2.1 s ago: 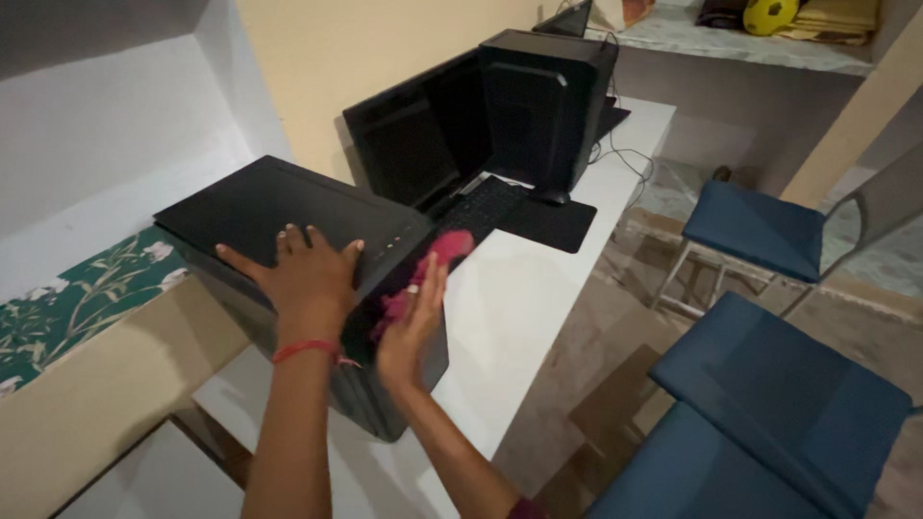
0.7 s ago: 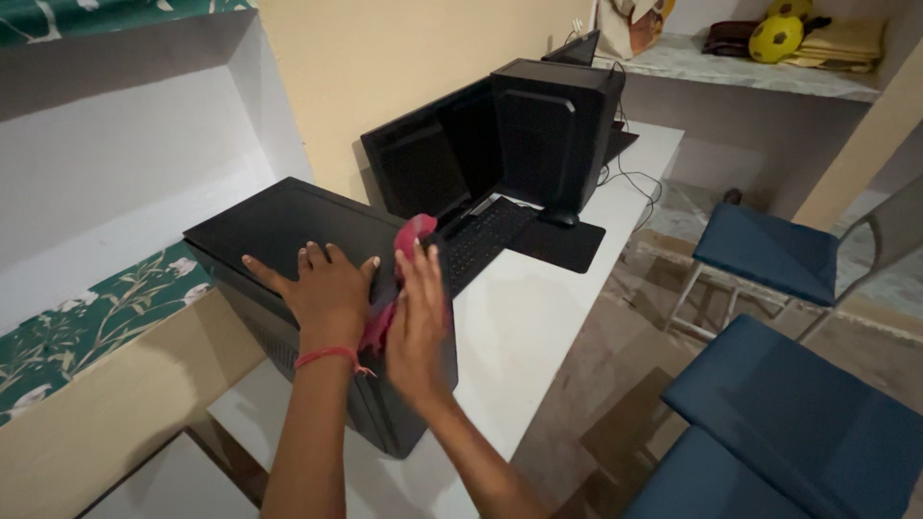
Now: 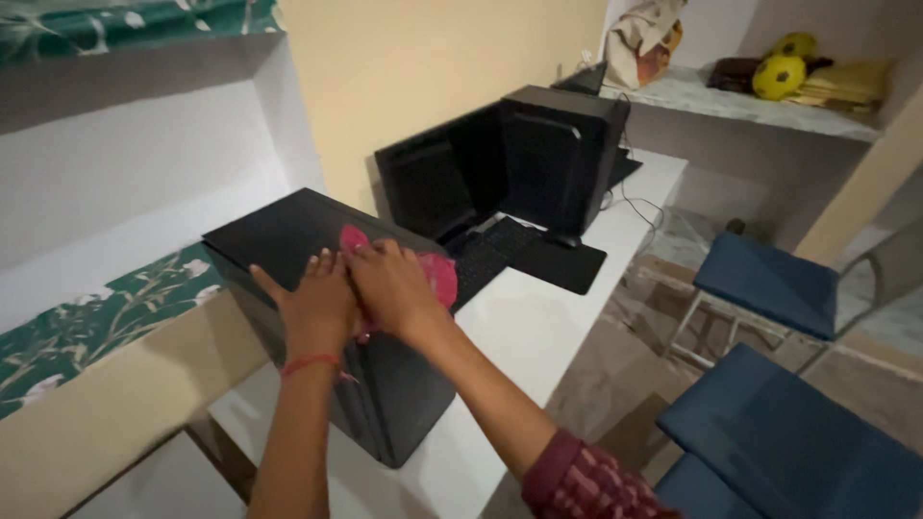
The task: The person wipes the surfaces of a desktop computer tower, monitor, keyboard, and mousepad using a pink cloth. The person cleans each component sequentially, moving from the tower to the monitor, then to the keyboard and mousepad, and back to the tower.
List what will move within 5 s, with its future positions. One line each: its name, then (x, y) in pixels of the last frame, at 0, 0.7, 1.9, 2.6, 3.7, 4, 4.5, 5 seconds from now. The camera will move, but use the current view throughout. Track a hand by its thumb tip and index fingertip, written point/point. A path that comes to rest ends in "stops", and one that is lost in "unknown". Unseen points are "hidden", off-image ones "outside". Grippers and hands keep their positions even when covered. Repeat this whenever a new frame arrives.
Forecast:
pink cloth: (411, 271) (379, 265) (338, 263) (391, 283) (322, 399) (268, 445) outside outside
left hand: (341, 299)/(337, 255) (326, 265)/(310, 247) (338, 272)/(309, 236) (384, 333)/(358, 295) (275, 406)/(250, 394) (230, 440)/(231, 428) outside outside
right hand: (360, 294)/(346, 253) (376, 272)/(337, 247) (343, 270)/(316, 241) (393, 323)/(372, 294) (285, 364)/(283, 341) (235, 362)/(229, 368) (135, 449)/(129, 454) outside

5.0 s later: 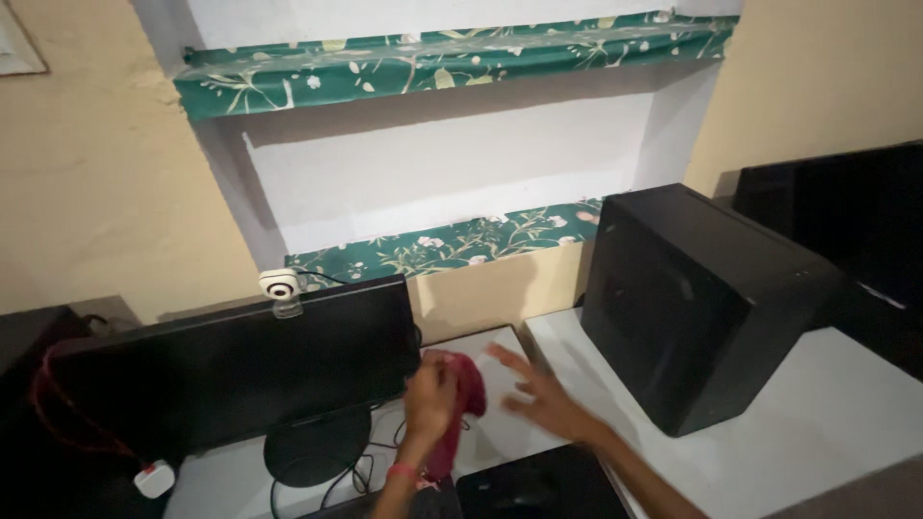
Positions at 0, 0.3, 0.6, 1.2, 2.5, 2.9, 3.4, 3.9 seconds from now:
pink cloth: (453, 404) (473, 391) (450, 331) (393, 296) (389, 334) (312, 348) (213, 342) (114, 336)
left hand: (451, 363)/(449, 359) (449, 353)/(454, 342) (338, 333)/(338, 314) (266, 327)/(255, 302) (217, 336)/(215, 309) (216, 333)/(216, 304) (114, 330)/(109, 301) (35, 328)/(30, 301)
right hand: (503, 402)/(486, 351) (487, 380)/(471, 342) (464, 323)/(453, 282) (362, 316)/(341, 286) (374, 360)/(365, 320) (288, 391)/(272, 361) (205, 372)/(177, 344) (52, 388)/(69, 336)

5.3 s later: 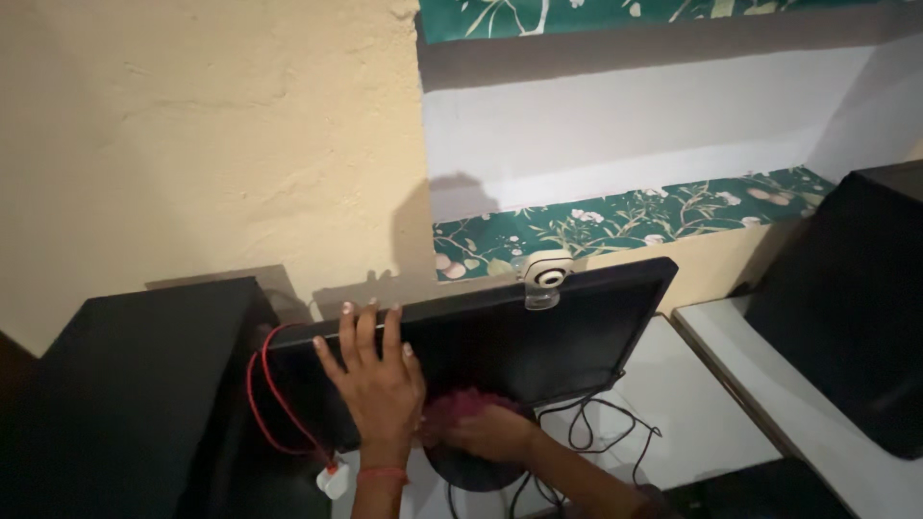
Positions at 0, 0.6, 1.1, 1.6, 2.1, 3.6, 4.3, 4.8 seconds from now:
pink cloth: (461, 412) (335, 396) (381, 451) (548, 362) (472, 374) (573, 367) (505, 401) (546, 396)
left hand: (406, 346)/(393, 308) (409, 335)/(365, 315) (408, 340)/(398, 306) stops
right hand: (462, 442)/(420, 434) (393, 429)/(372, 413) (424, 457)/(393, 454) (543, 390)/(515, 369) (471, 411)/(440, 393) (580, 361)/(625, 360) (503, 392)/(511, 395) (562, 364)/(570, 370)

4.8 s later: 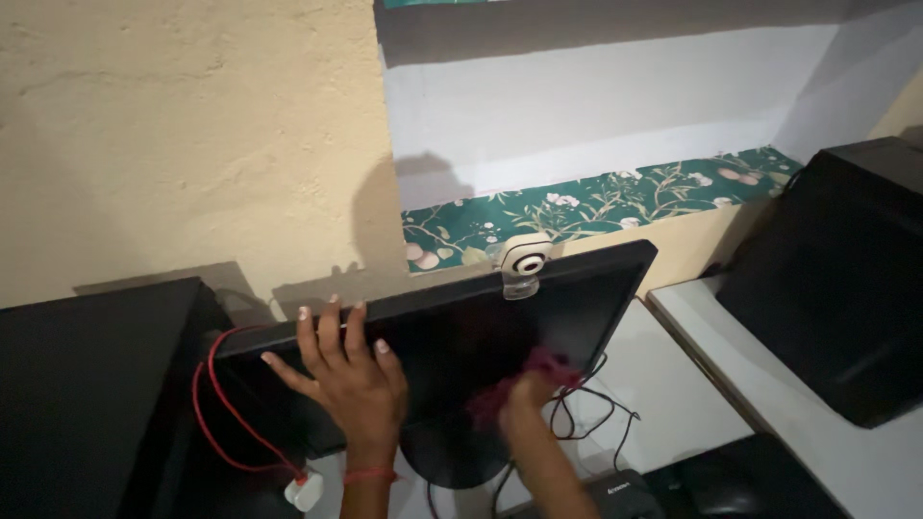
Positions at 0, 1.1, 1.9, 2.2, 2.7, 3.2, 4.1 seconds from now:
pink cloth: (525, 386) (452, 408) (504, 440) (484, 446) (423, 454) (486, 439) (446, 457)
left hand: (378, 338)/(359, 309) (401, 381)/(382, 344) (436, 499)/(419, 462) (432, 500)/(409, 464) (426, 489)/(406, 460) (430, 493)/(414, 454) (414, 478)/(402, 465)
right hand: (540, 354)/(548, 359) (434, 457)/(397, 435) (507, 452)/(497, 413) (490, 477)/(473, 435) (419, 465)/(414, 454) (489, 467)/(473, 426) (452, 512)/(451, 497)

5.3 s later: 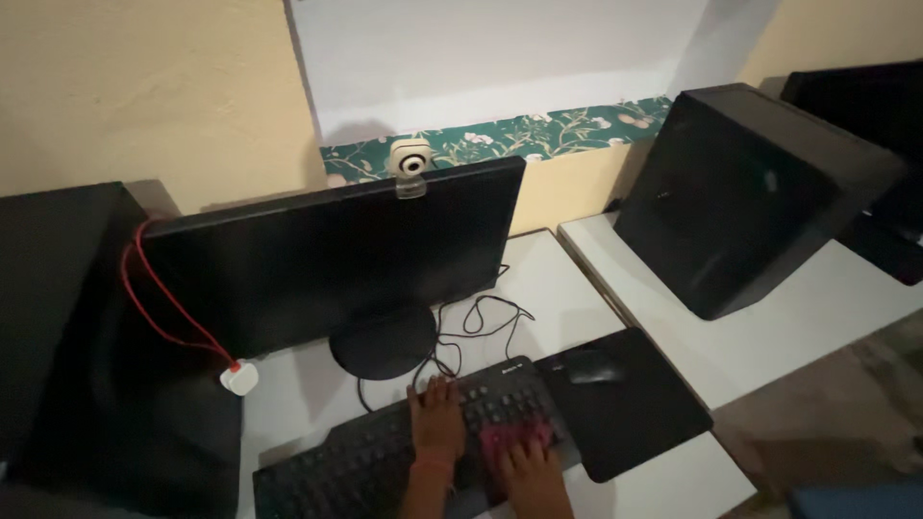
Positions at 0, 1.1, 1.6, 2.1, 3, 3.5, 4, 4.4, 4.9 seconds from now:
pink cloth: (515, 443) (552, 444) (471, 479) outside outside outside (336, 469) (360, 428) (315, 462)
left hand: (456, 419)/(449, 379) (478, 455)/(463, 418) (429, 483)/(414, 443) outside/(313, 495) outside outside outside outside outside/(251, 516)
right hand: (505, 474)/(506, 452) (547, 455)/(566, 433) (460, 503)/(480, 480) outside outside outside (332, 494)/(338, 459) (356, 447)/(376, 423) (330, 488)/(321, 466)

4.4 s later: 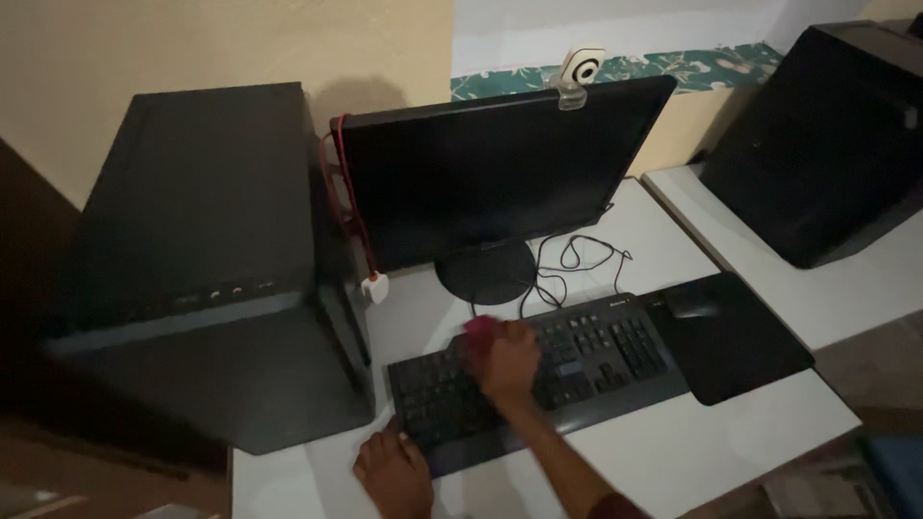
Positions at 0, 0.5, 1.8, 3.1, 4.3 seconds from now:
pink cloth: (483, 343) (447, 367) (666, 385) (593, 415) (593, 460)
left hand: (403, 437)/(394, 425) (421, 437)/(395, 408) (546, 382)/(542, 354) (552, 452)/(566, 416) (551, 456)/(568, 421)
right hand: (480, 359)/(497, 339) (463, 391)/(452, 372) (662, 408)/(683, 373) (588, 449)/(598, 408) (587, 500)/(596, 467)

